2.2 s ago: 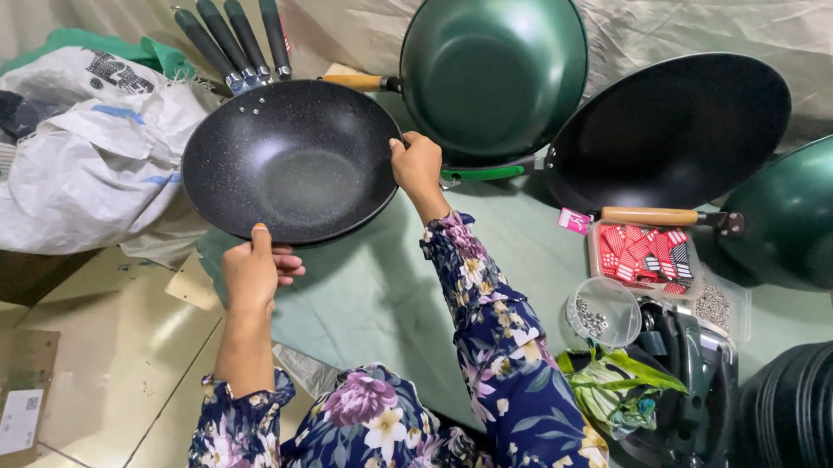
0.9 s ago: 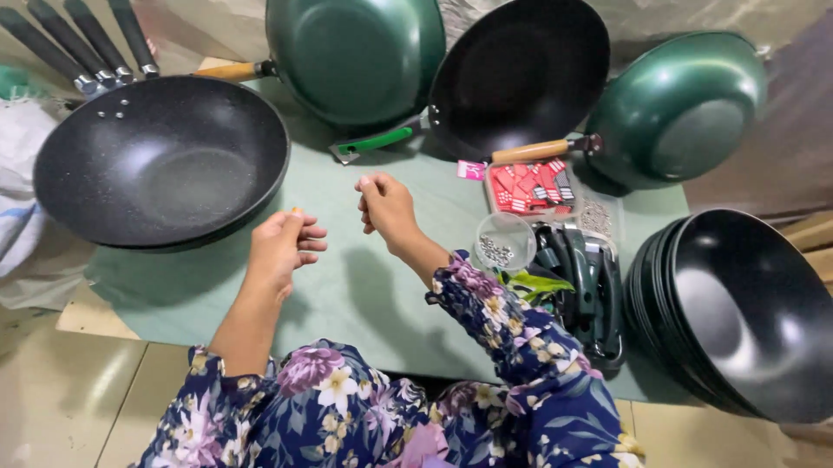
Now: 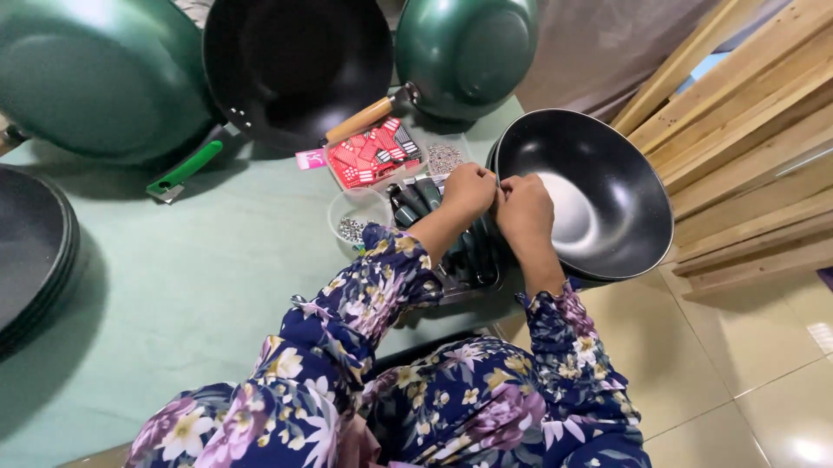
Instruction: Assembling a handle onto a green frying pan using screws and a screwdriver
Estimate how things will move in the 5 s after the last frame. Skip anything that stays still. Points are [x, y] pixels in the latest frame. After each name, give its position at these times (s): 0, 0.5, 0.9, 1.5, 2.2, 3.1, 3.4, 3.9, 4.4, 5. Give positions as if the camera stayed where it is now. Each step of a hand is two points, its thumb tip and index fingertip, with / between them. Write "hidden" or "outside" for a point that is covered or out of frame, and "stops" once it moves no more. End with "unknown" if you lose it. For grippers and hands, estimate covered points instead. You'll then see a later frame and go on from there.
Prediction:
green handleless pan with black interior: [584, 195] [579, 203] [575, 204] [563, 141] [336, 141] [220, 264] stops
left hand: [492, 175]/[493, 181] [500, 177]/[486, 184] [506, 186]/[495, 194] [473, 164]/[474, 180] [313, 251]/[349, 277] [287, 332]/[321, 341] [292, 325]/[328, 337] [370, 284]/[384, 294] [400, 245]/[404, 233] [389, 283]/[388, 286]
right hand: [500, 190]/[504, 189] [505, 202]/[504, 206] [508, 213]/[511, 213] [516, 195]/[480, 221] [411, 233]/[414, 250] [328, 258]/[340, 268] [325, 253]/[338, 270] [360, 209]/[366, 220] [407, 221]/[415, 225] [428, 252]/[430, 253]

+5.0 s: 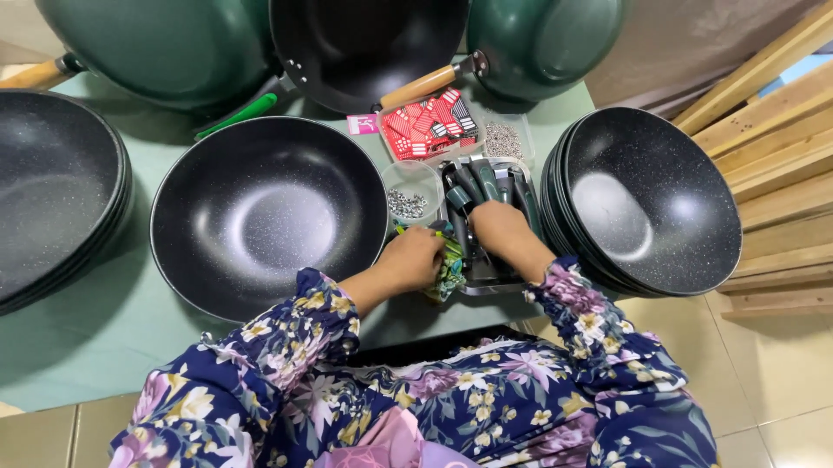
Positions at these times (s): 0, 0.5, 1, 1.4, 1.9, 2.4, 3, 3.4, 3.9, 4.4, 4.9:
green handleless pan with black interior: [269, 218] [269, 218] [269, 218] [269, 218] [269, 218] [269, 218] [269, 218] [269, 218] [278, 217] [282, 188] [280, 124]
shiny metal handle bracket: hidden hidden hidden hidden hidden [475, 228] [449, 173] [420, 156] [402, 222] [400, 191] [377, 157]
crumpled green plastic bag: [441, 260] [443, 254] [421, 255] [421, 254] [425, 255] [417, 258] stops
left hand: [439, 257]/[436, 260] [447, 257]/[440, 249] [462, 258]/[453, 249] [439, 238]/[441, 239] [437, 236]/[438, 238] [459, 247]/[467, 220] [456, 196]/[450, 198] [427, 178]/[417, 190] [380, 271]/[368, 271] [377, 204]/[363, 208] [272, 113]/[278, 143]
right hand: [478, 229]/[479, 230] [481, 233]/[482, 240] [482, 237]/[482, 242] [486, 238]/[484, 243] [481, 242]/[482, 243] [480, 245]/[490, 244] [453, 160]/[454, 158] [429, 143]/[426, 144] [390, 209]/[392, 213] [391, 172]/[388, 166] [379, 133]/[380, 133]

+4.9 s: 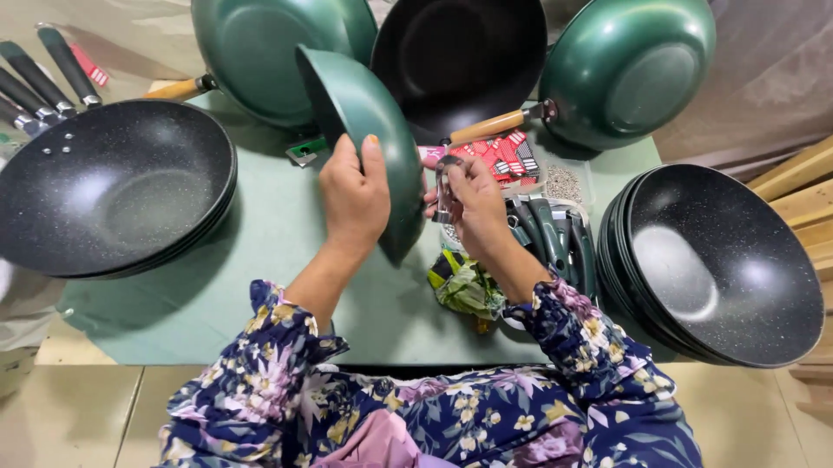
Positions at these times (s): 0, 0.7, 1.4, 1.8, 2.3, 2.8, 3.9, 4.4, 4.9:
green handleless pan with black interior: [364, 149] [338, 196] [354, 208] [360, 210] [357, 207] [354, 204] stops
shiny metal handle bracket: [445, 187] [411, 201] [411, 209] [443, 203] [449, 200] [434, 203] [402, 246] [416, 233] [449, 187]
left hand: [367, 140]/[365, 165] [294, 236]/[298, 228] [374, 256]/[372, 254] [393, 263]/[385, 253] [397, 262]/[380, 249] [391, 261]/[368, 250] [388, 252]/[372, 245] [378, 247]/[368, 237] [383, 259]/[371, 248]
right hand: [451, 166]/[451, 166] [413, 179]/[412, 178] [408, 190]/[407, 180] [445, 183]/[447, 179] [455, 179]/[454, 172] [438, 191]/[440, 184] [403, 277]/[414, 250] [431, 243]/[423, 234] [462, 203]/[453, 198]

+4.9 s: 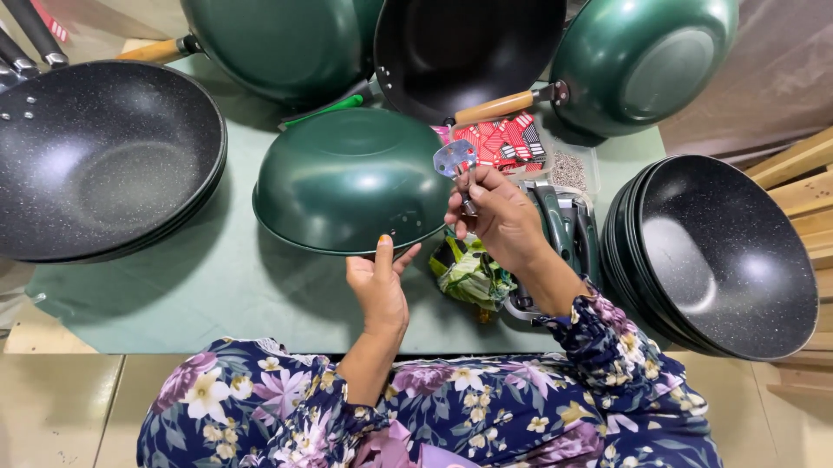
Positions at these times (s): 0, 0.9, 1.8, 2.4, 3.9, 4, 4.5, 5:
shiny metal handle bracket: [459, 172] [452, 185] [447, 173] [459, 168] [417, 209] [408, 221] [397, 231] [396, 235]
left hand: [384, 243]/[371, 232] [398, 242]/[367, 223] [392, 237]/[368, 221] stops
right hand: [473, 189]/[463, 183] [460, 196]/[452, 188] [460, 193]/[457, 187] [474, 178]/[468, 176] [433, 223]/[425, 224] [423, 237]/[411, 238] [404, 258]/[399, 259] [407, 256]/[394, 251]

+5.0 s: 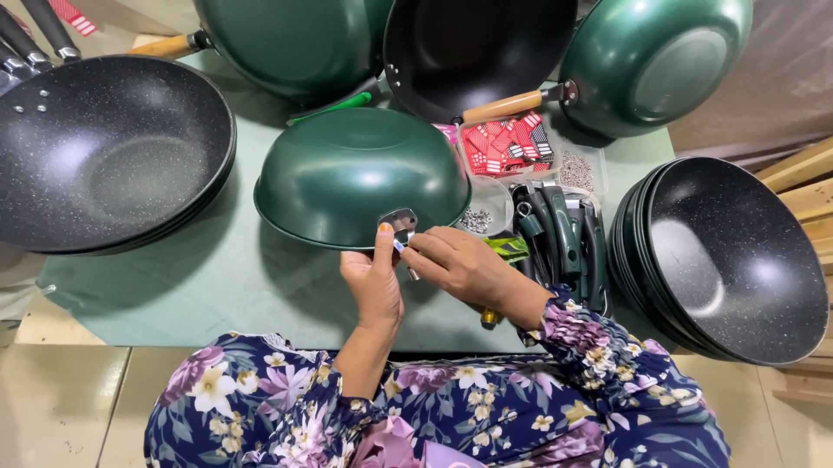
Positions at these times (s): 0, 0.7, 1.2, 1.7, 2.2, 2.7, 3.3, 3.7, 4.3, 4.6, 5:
shiny metal handle bracket: [402, 235] [404, 237] [500, 163] [503, 166] [424, 225] [401, 240] [401, 242] [401, 243] [483, 178] [479, 179] [421, 227]
left hand: [391, 229]/[369, 215] [374, 236]/[369, 221] [370, 231]/[370, 216] [365, 229]/[374, 223] [363, 226]/[379, 224] [389, 227]/[382, 215] [391, 236]/[384, 225] [390, 238]/[387, 229] [393, 237]/[383, 218] stops
right hand: [413, 257]/[400, 251] [414, 252]/[403, 250] [494, 170]/[496, 168] [503, 159]/[506, 161] [421, 241]/[420, 239] [407, 259]/[402, 258] [408, 259]/[398, 256] [407, 259]/[401, 257] [489, 175]/[488, 175] [486, 175]/[484, 176] [422, 239]/[421, 234]

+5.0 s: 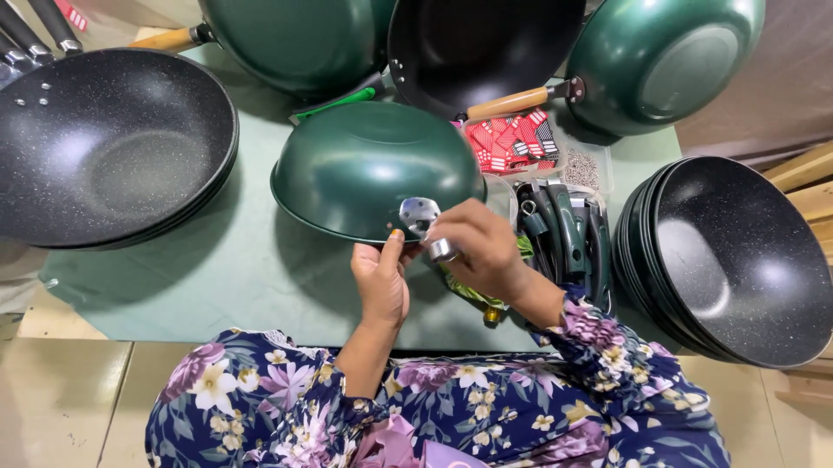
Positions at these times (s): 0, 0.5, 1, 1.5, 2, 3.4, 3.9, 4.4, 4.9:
shiny metal handle bracket: [426, 226] [409, 239] [405, 241] [409, 235] [459, 202] [403, 231] stops
left hand: [399, 234]/[388, 219] [397, 241]/[387, 224] [389, 241]/[379, 221] [391, 234]/[382, 216] [378, 229]/[389, 227] [377, 232]/[395, 246] [388, 229]/[397, 243] stops
right hand: [426, 239]/[426, 233] [417, 256]/[413, 254] [411, 259]/[407, 253] [410, 254]/[411, 245] [447, 203]/[458, 202] [413, 250]/[406, 244] stops

